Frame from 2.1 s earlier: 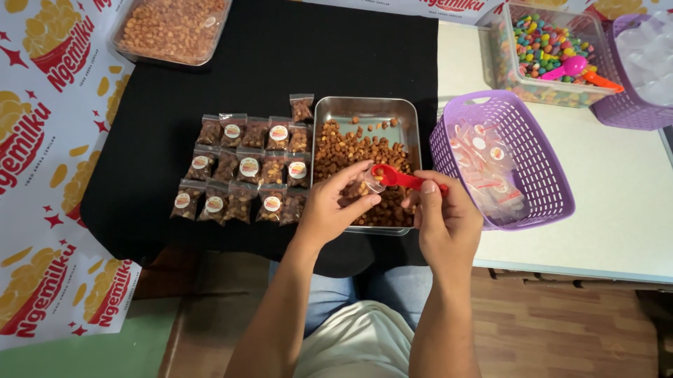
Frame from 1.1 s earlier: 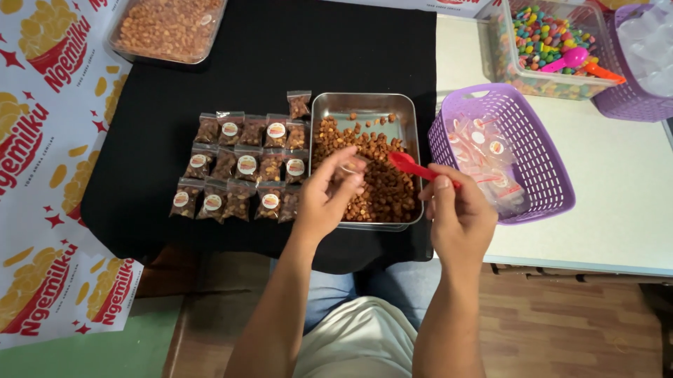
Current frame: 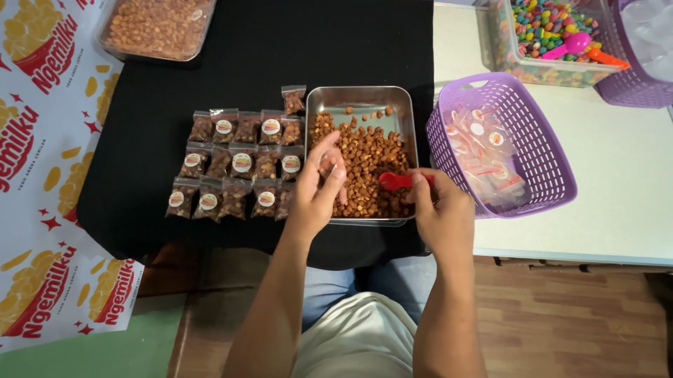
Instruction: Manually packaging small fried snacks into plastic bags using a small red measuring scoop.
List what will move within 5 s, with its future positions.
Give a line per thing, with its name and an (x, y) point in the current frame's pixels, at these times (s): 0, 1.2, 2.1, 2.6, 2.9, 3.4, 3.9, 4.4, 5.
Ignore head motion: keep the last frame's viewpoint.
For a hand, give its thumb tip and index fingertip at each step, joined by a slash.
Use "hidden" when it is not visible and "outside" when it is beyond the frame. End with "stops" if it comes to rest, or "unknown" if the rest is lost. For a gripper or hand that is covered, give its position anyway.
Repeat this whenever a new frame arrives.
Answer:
red measuring scoop: (401, 181) (380, 177) (379, 175) (389, 173) (401, 163) (389, 170) (386, 171) (382, 171) (378, 167)
small labeled zip bag of snacks: (330, 168) (334, 169) (336, 169) (335, 168) (347, 172) stops
left hand: (339, 168)/(336, 136) (353, 170)/(337, 139) (356, 170)/(340, 139) (354, 168)/(338, 139) (366, 178)/(351, 144) (373, 187)/(358, 148) (373, 185)/(359, 153) (370, 185)/(358, 153) (367, 184)/(356, 149)
right hand: (420, 177)/(410, 173) (398, 178)/(387, 177) (399, 172)/(386, 173) (412, 173)/(396, 171) (433, 167)/(416, 159) (421, 172)/(405, 163) (415, 174)/(401, 164) (411, 176)/(395, 168) (405, 175)/(391, 166)

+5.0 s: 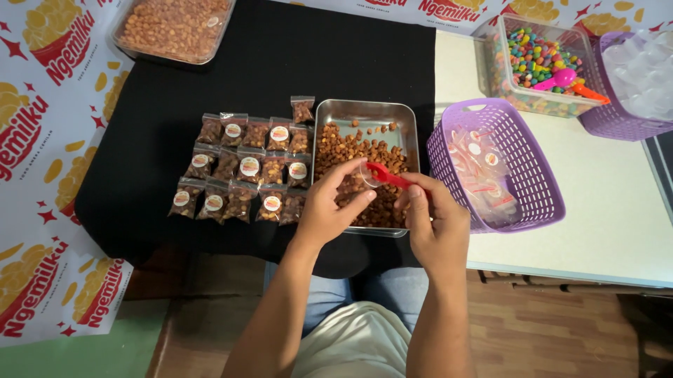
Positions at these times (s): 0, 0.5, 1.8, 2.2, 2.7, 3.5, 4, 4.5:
red measuring scoop: (391, 177) (407, 164) (398, 191) stops
small labeled zip bag of snacks: (355, 183) (352, 179) (392, 225) (395, 223) (390, 229) (386, 225) (378, 224) (374, 230)
left hand: (377, 194)/(368, 160) (363, 185)/(355, 158) (394, 206)/(393, 205) (391, 209)/(394, 204) (392, 211)/(395, 210) (382, 217)/(382, 223) (374, 218)/(374, 219) (375, 219)/(375, 215)
right hand: (416, 187)/(403, 177) (428, 184)/(420, 170) (406, 201)/(400, 206) (406, 204)/(403, 208) (398, 209)/(400, 212) (391, 213)/(389, 218) (387, 213)/(386, 214) (387, 209)/(384, 212)

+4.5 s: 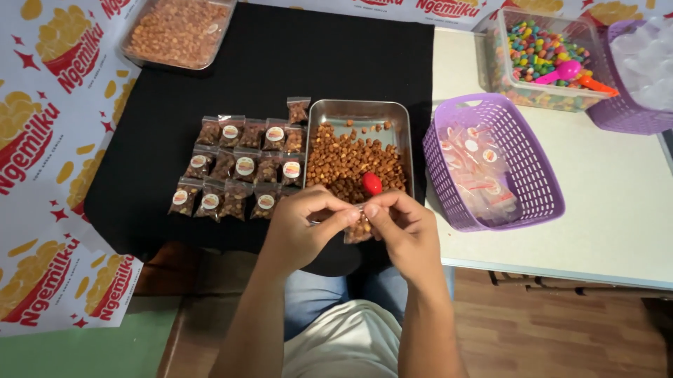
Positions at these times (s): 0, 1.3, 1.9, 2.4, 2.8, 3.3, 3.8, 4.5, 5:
small labeled zip bag of snacks: (359, 226) (339, 164) (305, 78) (297, 90) (291, 108) (301, 108) stops
left hand: (355, 214)/(356, 211) (349, 174)/(343, 160) (314, 77)/(306, 83) (304, 95)/(285, 86) (266, 103)/(263, 98) (303, 103)/(309, 90) (302, 113)/(300, 105) (284, 103)/(286, 97) (303, 102)/(320, 105)
right hand: (370, 204)/(367, 208) (379, 201)/(394, 170) (420, 198)/(420, 180) (410, 205)/(406, 187) (417, 204)/(411, 189) (412, 204)/(406, 189) (416, 207)/(408, 192) (449, 203)/(442, 189) (543, 155)/(543, 146)

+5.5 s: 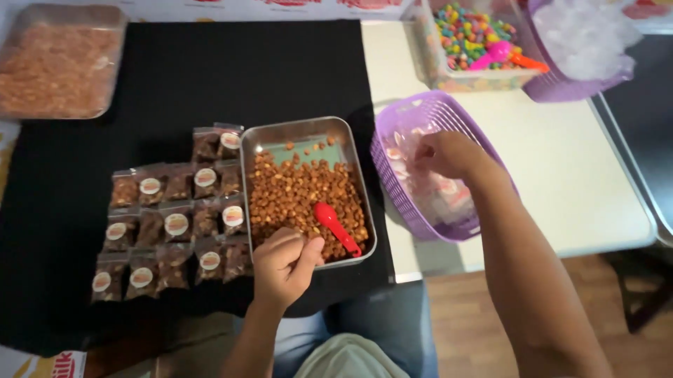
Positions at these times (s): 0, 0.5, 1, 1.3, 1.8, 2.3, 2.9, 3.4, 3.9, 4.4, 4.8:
empty clear labeled zip bag: hidden (427, 149) (424, 143) (429, 153) (436, 144) (379, 229) (342, 300) (339, 259) (339, 253) (328, 267) (329, 268)
left hand: (323, 239)/(320, 268) (301, 235)/(310, 265) (316, 235)/(324, 260) (346, 219)/(350, 215) (415, 140)/(418, 133) (356, 244)/(347, 199) (346, 288)/(348, 283) (349, 282)/(345, 273) (334, 278)/(340, 273) (328, 273)/(328, 272) (331, 278)/(331, 267)
right hand: (418, 164)/(420, 158) (438, 151)/(443, 137) (446, 149)/(447, 140) (455, 150)/(447, 148) (477, 156)/(483, 139) (386, 223)/(390, 213) (372, 287)/(364, 266) (366, 276)/(370, 273) (343, 288)/(351, 274) (335, 283)/(332, 272) (340, 275)/(338, 264)

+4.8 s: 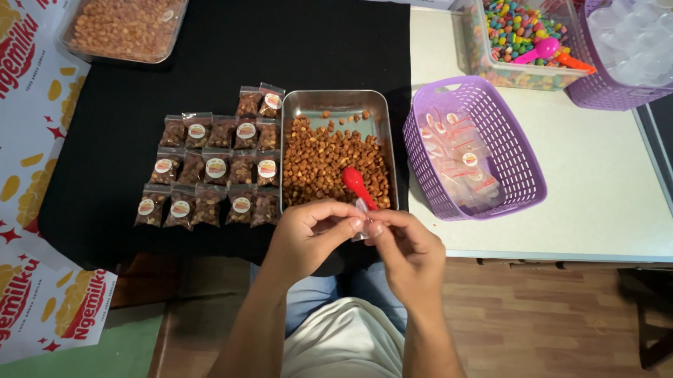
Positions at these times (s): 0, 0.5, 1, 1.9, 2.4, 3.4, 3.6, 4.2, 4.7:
red measuring scoop: (359, 187) (359, 187) (359, 187) (359, 187) (359, 187) (359, 187) (359, 187) (359, 187) (352, 173)
empty clear labeled zip bag: (362, 216) (351, 202) (354, 198) (364, 218) (352, 214) (344, 203) (342, 204) (327, 192) (303, 173)
left hand: (363, 224)/(364, 216) (366, 222)/(366, 219) (368, 220)/(372, 217) (374, 230)/(378, 197) (370, 224)/(364, 193) (363, 210)/(361, 179) (361, 207)/(361, 177) (343, 210)/(336, 174) (321, 172)/(300, 148)
right hand: (371, 224)/(370, 214) (374, 217)/(371, 210) (381, 212)/(376, 207) (373, 211)/(369, 217) (368, 204)/(363, 213) (358, 191)/(345, 190) (353, 194)/(349, 188) (384, 175)/(383, 181) (368, 184)/(372, 183)

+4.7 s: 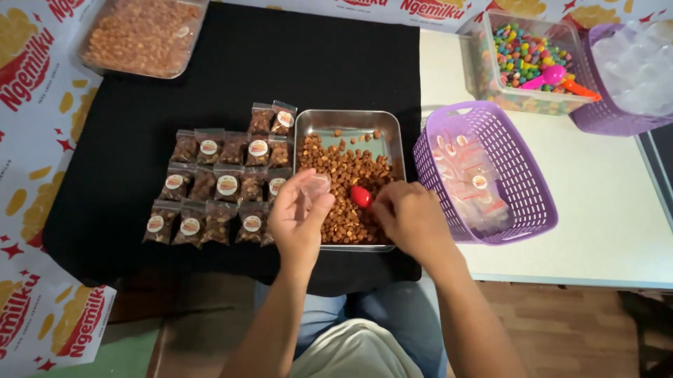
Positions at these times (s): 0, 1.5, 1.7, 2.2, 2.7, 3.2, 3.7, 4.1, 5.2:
red measuring scoop: (366, 200) (329, 189) (362, 174) (354, 197) (368, 192) (360, 170) (357, 178) (366, 165) (378, 172)
empty clear labeled zip bag: (313, 195) (293, 197) (295, 198) (313, 190) (314, 190) (313, 187) (314, 186) (316, 189) (328, 189)
left hand: (331, 195)/(311, 170) (303, 197)/(288, 180) (307, 197)/(290, 178) (327, 190)/(308, 165) (328, 189)/(313, 167) (329, 189)/(308, 164) (334, 191)/(311, 163) (337, 192)/(314, 165) (353, 196)/(332, 166)
right hand: (376, 205)/(380, 205) (340, 194)/(328, 198) (366, 176)/(359, 178) (348, 203)/(343, 200) (373, 185)/(368, 182) (359, 166)/(361, 170) (368, 165)/(363, 170) (376, 160)/(367, 158) (387, 155)/(379, 163)

